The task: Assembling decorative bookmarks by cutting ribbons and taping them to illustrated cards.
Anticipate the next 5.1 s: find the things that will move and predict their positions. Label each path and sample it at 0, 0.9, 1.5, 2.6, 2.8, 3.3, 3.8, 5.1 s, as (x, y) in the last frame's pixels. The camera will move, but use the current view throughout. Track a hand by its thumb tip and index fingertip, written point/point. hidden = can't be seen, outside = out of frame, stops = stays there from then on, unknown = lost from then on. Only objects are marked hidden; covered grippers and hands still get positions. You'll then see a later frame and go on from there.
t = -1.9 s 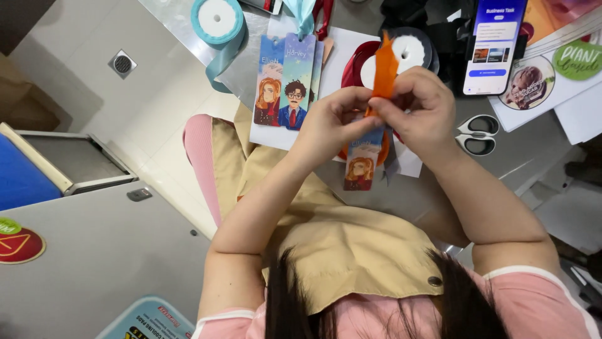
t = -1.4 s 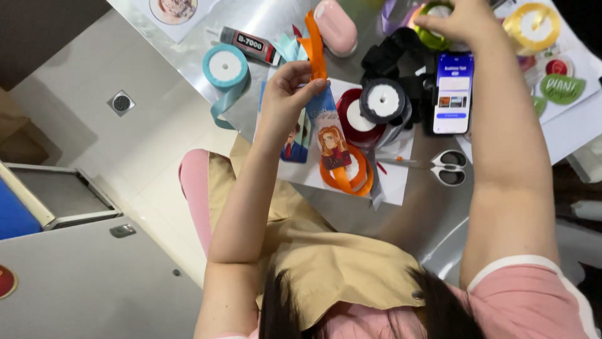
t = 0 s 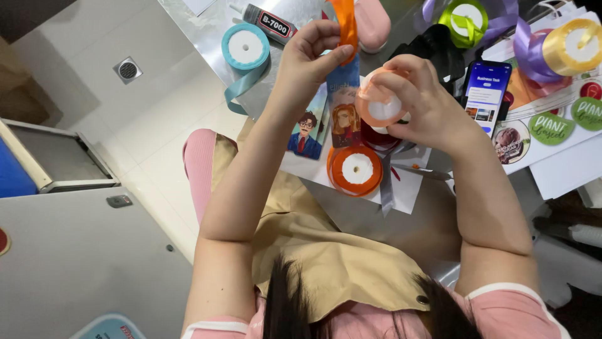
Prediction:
red-haired character bookmark with orange ribbon: (344, 102) (340, 118) (342, 141) (345, 167) (342, 169) (341, 168) (339, 164) (339, 171)
peach ribbon spool: (383, 99) (400, 103) (396, 108) (402, 100) stops
left hand: (349, 49)/(343, 32) (346, 69)/(341, 55) (348, 102)/(339, 93) (336, 136)/(335, 121) (332, 135)/(331, 123) (330, 137)/(315, 112) (333, 138)/(315, 125) (328, 152)/(317, 134)
right hand: (392, 117)/(377, 78) (409, 133)/(391, 80) (370, 131)/(370, 88) (351, 136)/(351, 128) (349, 152)/(347, 146) (353, 136)/(349, 130) (351, 139)/(352, 136) (341, 151)/(340, 150)

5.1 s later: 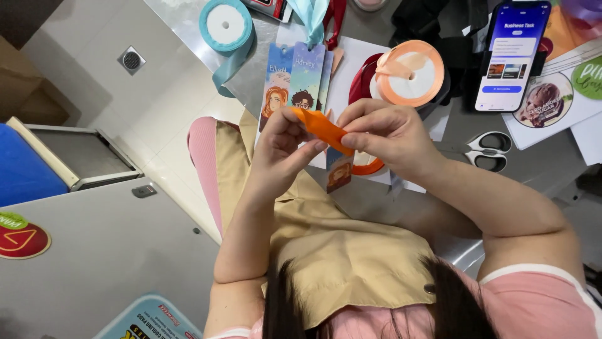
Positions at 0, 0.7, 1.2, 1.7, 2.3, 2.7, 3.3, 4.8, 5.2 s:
red-haired character bookmark with orange ribbon: (340, 164) (337, 159) (336, 156) (335, 156) (333, 158) (338, 143) (343, 143) (354, 141) (351, 141)
left hand: (327, 144)/(313, 124) (332, 131)/(323, 124) (334, 123)/(321, 113) (335, 128)/(316, 117) (336, 136)/(337, 122) (321, 138)/(324, 140) (321, 135)/(327, 134) (349, 143)/(352, 131) (350, 142)/(346, 130)
right hand: (341, 141)/(340, 140) (349, 128)/(347, 130) (351, 125)/(347, 123) (350, 125)/(349, 120) (350, 130)/(351, 125) (362, 132)/(360, 130) (362, 141)/(371, 140) (365, 142)/(360, 137) (360, 139)/(356, 135)

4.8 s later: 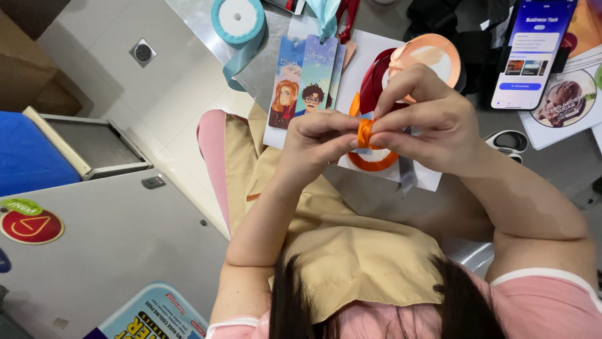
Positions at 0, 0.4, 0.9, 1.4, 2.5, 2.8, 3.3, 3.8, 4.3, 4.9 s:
red-haired character bookmark with orange ribbon: (364, 137) (361, 137) (365, 144) (351, 152) (350, 151) (360, 158) (368, 156) (376, 154) (383, 168) (362, 160)
left hand: (359, 139)/(362, 126) (360, 137)/(357, 125) (344, 133)/(329, 125) (314, 80)/(283, 59) (360, 121)/(357, 119) (374, 138)/(372, 129) (377, 148)/(381, 117) (381, 143)/(388, 116) (395, 157)/(399, 122) (376, 124)/(379, 117)
right hand: (375, 138)/(370, 133) (371, 135)/(367, 131) (368, 144)/(347, 90) (345, 142)/(336, 96) (378, 116)/(369, 88) (382, 106)/(372, 93) (420, 62)/(402, 60) (443, 39)/(425, 54) (456, 39)/(431, 49) (381, 109)/(379, 78)

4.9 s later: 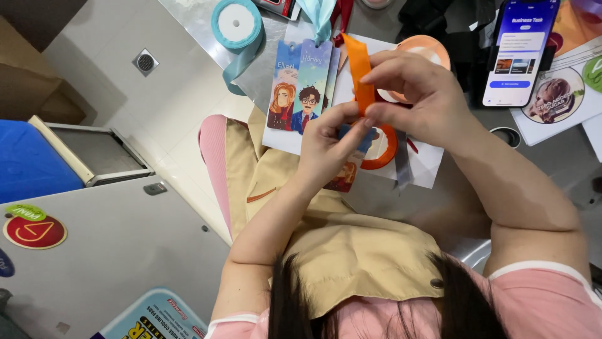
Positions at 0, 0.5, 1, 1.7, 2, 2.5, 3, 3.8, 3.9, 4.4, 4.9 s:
red-haired character bookmark with orange ribbon: (355, 155) (357, 142) (354, 138) (322, 67) (331, 77) (324, 87) stops
peach ribbon spool: (421, 59) (421, 59) (421, 59) (412, 60) (412, 66) (418, 59) (414, 63) (382, 110) (384, 119) (384, 142) (387, 140)
orange ribbon spool: (376, 147) (376, 147) (376, 147) (376, 147) (376, 147) (371, 141) (401, 140) (417, 108) stops
left hand: (368, 122)/(371, 115) (366, 134)/(362, 104) (364, 129)/(362, 103) (324, 59)/outside (335, 72)/(342, 36) (367, 143)/(352, 103) (394, 168)/(390, 125) (393, 129)/(388, 93) (389, 135)/(389, 102) (381, 149)/(387, 119) (384, 149)/(388, 120)
right hand: (372, 107)/(369, 77) (377, 85)/(380, 77) (386, 48)/(390, 49) (410, 106)/(410, 21) (410, 109)/(403, 38) (384, 156)/(376, 88) (404, 103)/(411, 32) (364, 142)/(397, 81) (370, 151)/(382, 102) (405, 127)/(398, 120) (422, 124)/(413, 125)

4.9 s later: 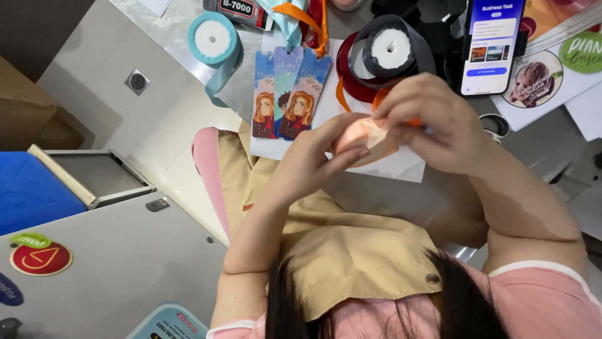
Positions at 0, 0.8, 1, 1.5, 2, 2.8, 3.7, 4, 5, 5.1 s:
peach ribbon spool: (365, 141) (348, 131) (353, 131) (354, 145) (346, 147) stops
left hand: (364, 151)/(366, 122) (351, 139)/(340, 97) (353, 136)/(342, 106) (354, 145)/(341, 122) (401, 193)/(407, 177) (345, 136)/(346, 132) (287, 120)/(310, 103) (250, 121)/(269, 108) (301, 120)/(327, 111) (301, 121)/(327, 111)
right hand: (395, 123)/(387, 125) (377, 129)/(388, 122) (417, 129)/(411, 118) (551, 71)/(525, 74) (464, 120)/(516, 40) (365, 140)/(359, 95) (338, 141)/(340, 139) (330, 170)/(341, 167) (348, 147)/(339, 138) (347, 145)/(331, 144)

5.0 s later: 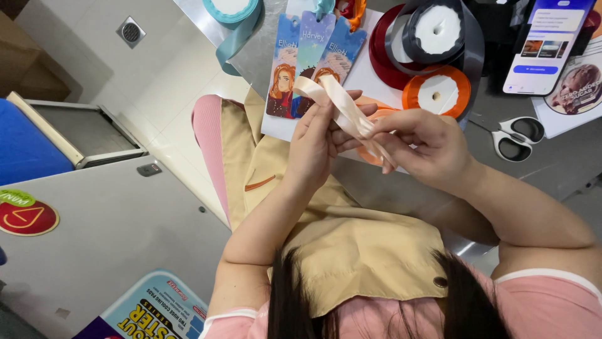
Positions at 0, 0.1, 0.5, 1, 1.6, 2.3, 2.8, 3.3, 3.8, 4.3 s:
red-haired character bookmark without ribbon: (283, 67) (283, 67) (283, 67) (283, 67) (283, 67) (283, 67) (283, 67) (283, 78) (325, 104) (386, 170)
left hand: (327, 100)/(356, 92) (328, 100)/(357, 91) (323, 101)/(358, 88) (323, 97)/(350, 82) (367, 137)/(369, 141) (363, 148)/(364, 140) (295, 106)/(288, 111) (280, 87)/(254, 71) (326, 123)/(318, 96) (383, 128)/(383, 91)
right hand: (381, 138)/(373, 127) (381, 135)/(363, 133) (366, 144)/(348, 130) (362, 147)/(358, 121) (364, 157)/(361, 124) (371, 114)/(380, 109) (361, 101)/(369, 96) (363, 43)/(372, 41) (391, 43)/(402, 40) (391, 20)/(398, 19)

